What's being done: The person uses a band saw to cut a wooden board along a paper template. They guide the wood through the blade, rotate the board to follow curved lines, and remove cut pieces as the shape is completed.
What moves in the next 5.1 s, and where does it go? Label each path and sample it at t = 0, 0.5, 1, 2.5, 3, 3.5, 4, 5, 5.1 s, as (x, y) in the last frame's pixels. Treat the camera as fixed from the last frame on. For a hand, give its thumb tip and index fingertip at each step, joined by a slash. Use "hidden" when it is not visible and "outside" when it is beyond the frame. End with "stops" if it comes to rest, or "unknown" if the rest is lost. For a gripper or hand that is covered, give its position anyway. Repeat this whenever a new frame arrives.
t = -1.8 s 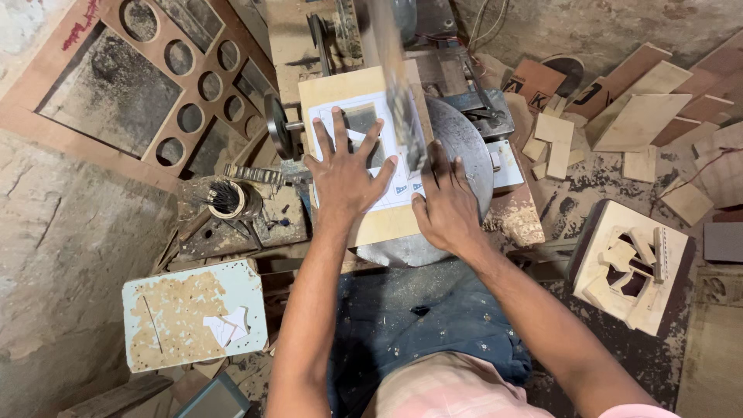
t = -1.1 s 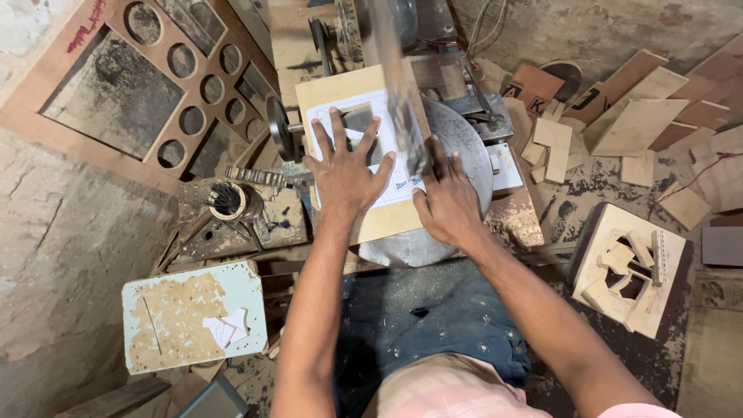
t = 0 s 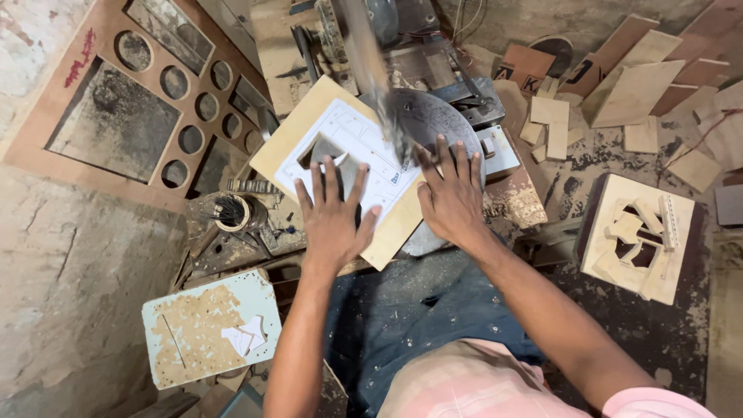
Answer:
wooden board with paper template: (346, 172) (347, 192) (353, 194) (355, 194) (355, 193) (356, 198) (361, 209) (392, 221) (400, 221)
left hand: (379, 205)/(364, 164) (413, 267)/(380, 205) (427, 258)/(385, 205) (434, 255)/(389, 202) (415, 239)/(384, 208) (378, 166)/(384, 143) (371, 173)/(370, 145) (382, 183)/(369, 154) (382, 186)/(367, 158)
right hand: (423, 185)/(423, 150) (419, 170)/(407, 143) (417, 164)/(406, 139) (421, 160)/(409, 133) (417, 157)/(403, 128) (416, 155)/(411, 123) (422, 208)/(430, 172) (437, 183)/(437, 153) (437, 181)/(432, 148)

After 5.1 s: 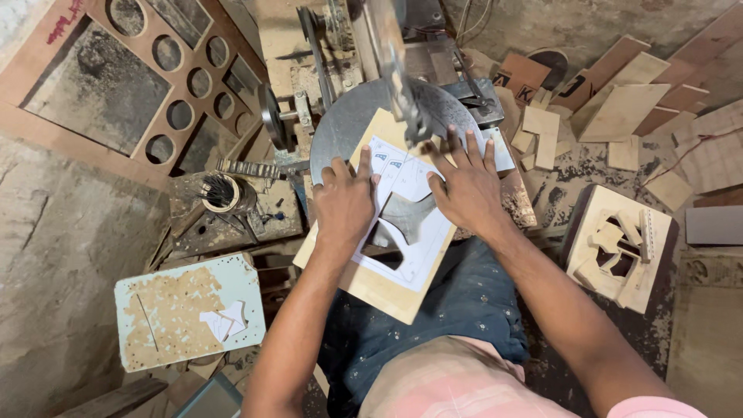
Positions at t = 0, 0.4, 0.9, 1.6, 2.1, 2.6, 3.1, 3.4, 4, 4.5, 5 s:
wooden board with paper template: (392, 215) (414, 214) (416, 215) (429, 213) (426, 206) (419, 208) (418, 206) (416, 204) (424, 201) (427, 193) (430, 186)
left hand: (377, 178)/(364, 149) (380, 187)/(362, 161) (373, 201)/(352, 175) (384, 170)/(381, 134) (377, 165)/(373, 131) (377, 168)/(372, 134) (376, 165)/(372, 131) (377, 164)/(373, 130) (381, 160)/(377, 124) (386, 151)/(382, 116) (390, 145)/(385, 110)
right hand: (432, 177)/(429, 144) (429, 165)/(430, 151) (419, 164)/(415, 150) (420, 155)/(421, 141) (442, 173)/(456, 135) (468, 227)/(482, 188) (466, 222)/(478, 185) (467, 219)/(480, 182) (464, 217)/(483, 176) (466, 214)/(489, 170) (468, 211)/(491, 169)

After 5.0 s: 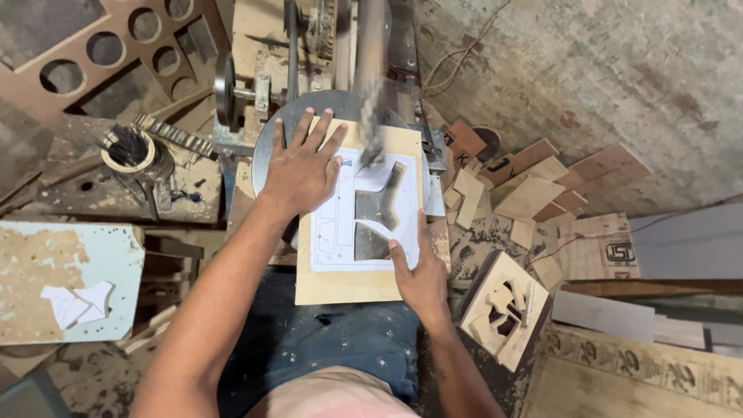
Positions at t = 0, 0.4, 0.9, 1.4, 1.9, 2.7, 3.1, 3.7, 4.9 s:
wooden board with paper template: (365, 211) (366, 206) (367, 201) (361, 201) (360, 199) (360, 193) (360, 192) (356, 190) (356, 182)
left hand: (337, 161)/(341, 126) (339, 156)/(344, 123) (340, 152)/(344, 120) (335, 149)/(340, 117) (333, 145)/(338, 114) (333, 141)/(339, 109) (332, 138)/(338, 107) (328, 135)/(335, 103) (326, 128)/(332, 95)
right hand: (393, 244)/(423, 211) (395, 239)/(424, 208) (396, 234)/(425, 204) (391, 232)/(422, 200) (389, 231)/(420, 199) (390, 226)/(419, 195) (389, 224)/(419, 193) (385, 221)/(417, 189) (383, 213)/(416, 184)

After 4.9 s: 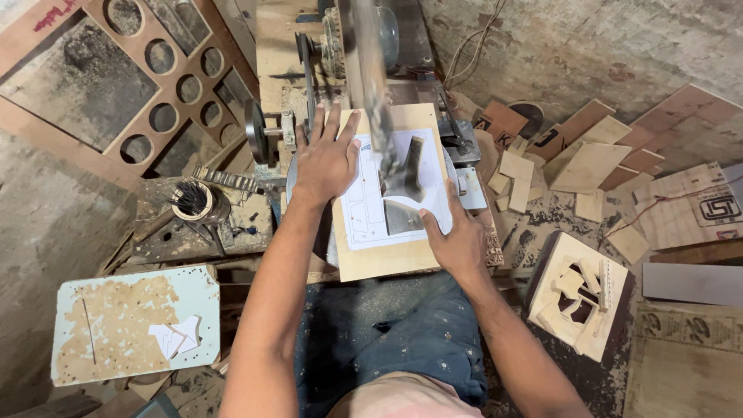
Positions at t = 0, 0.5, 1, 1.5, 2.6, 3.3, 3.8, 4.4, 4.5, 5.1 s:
wooden board with paper template: (392, 189) (390, 187) (392, 182) (393, 178) (399, 163) (399, 160) (397, 158) (395, 159) (391, 162) (378, 161)
left hand: (355, 143)/(355, 111) (354, 140)/(354, 109) (357, 135)/(358, 104) (357, 131)/(358, 102) (366, 120)/(368, 90) (367, 113)/(369, 87) (367, 113)/(369, 85) (363, 114)/(363, 85) (357, 118)/(357, 91) (336, 125)/(333, 96)
right hand: (424, 215)/(453, 180) (423, 211)/(453, 178) (424, 207)/(453, 174) (426, 203)/(455, 171) (432, 189)/(461, 159) (434, 186)/(464, 156) (432, 184)/(462, 154) (429, 201)/(439, 181) (410, 229)/(418, 208) (392, 249)/(411, 210)

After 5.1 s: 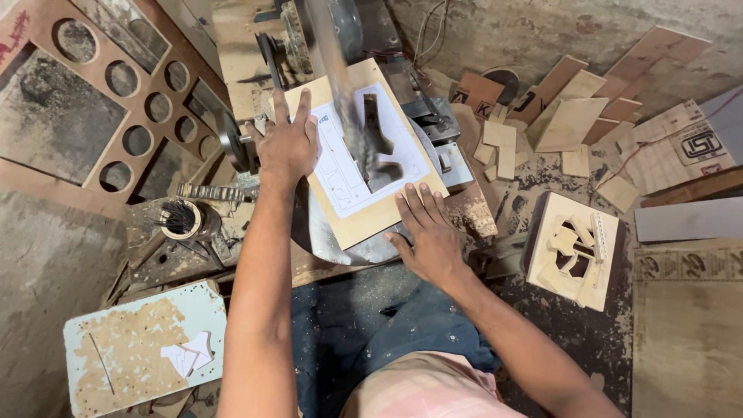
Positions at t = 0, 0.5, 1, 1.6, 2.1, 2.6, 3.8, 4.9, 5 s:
wooden board with paper template: (360, 151) (356, 151) (347, 153) (327, 177) (327, 178) (327, 174) (325, 169) (319, 171) (319, 171)
left hand: (312, 122)/(304, 92) (309, 123)/(297, 93) (290, 143)/(271, 114) (327, 226)/(255, 212) (339, 240)/(283, 194) (341, 236)/(282, 190) (339, 230)/(281, 183) (324, 238)/(265, 202) (314, 237)/(259, 206)
right hand: (387, 235)/(400, 194) (393, 228)/(404, 189) (389, 218)/(405, 177) (386, 182)/(391, 144) (392, 181)/(398, 143) (394, 178)/(396, 141) (390, 172)/(393, 133) (380, 212)/(391, 176) (379, 211)/(391, 176)

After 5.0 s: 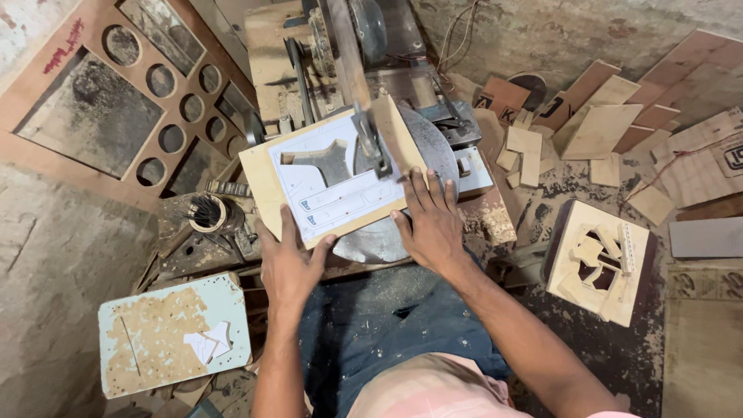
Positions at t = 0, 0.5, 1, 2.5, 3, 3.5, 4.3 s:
wooden board with paper template: (339, 172) (334, 183) (354, 220) (362, 225) (359, 225) stops
left hand: (332, 236)/(280, 204) (298, 261)/(285, 238) (412, 316)/(395, 293) (351, 297)/(392, 261) (347, 294)/(386, 260) (336, 298)/(379, 259) (339, 290)/(383, 253)
right hand: (397, 213)/(410, 178) (395, 202)/(408, 168) (399, 185)/(393, 165) (394, 181)/(390, 168) (394, 182)/(388, 166) (385, 180)/(376, 154) (389, 175)/(386, 161)

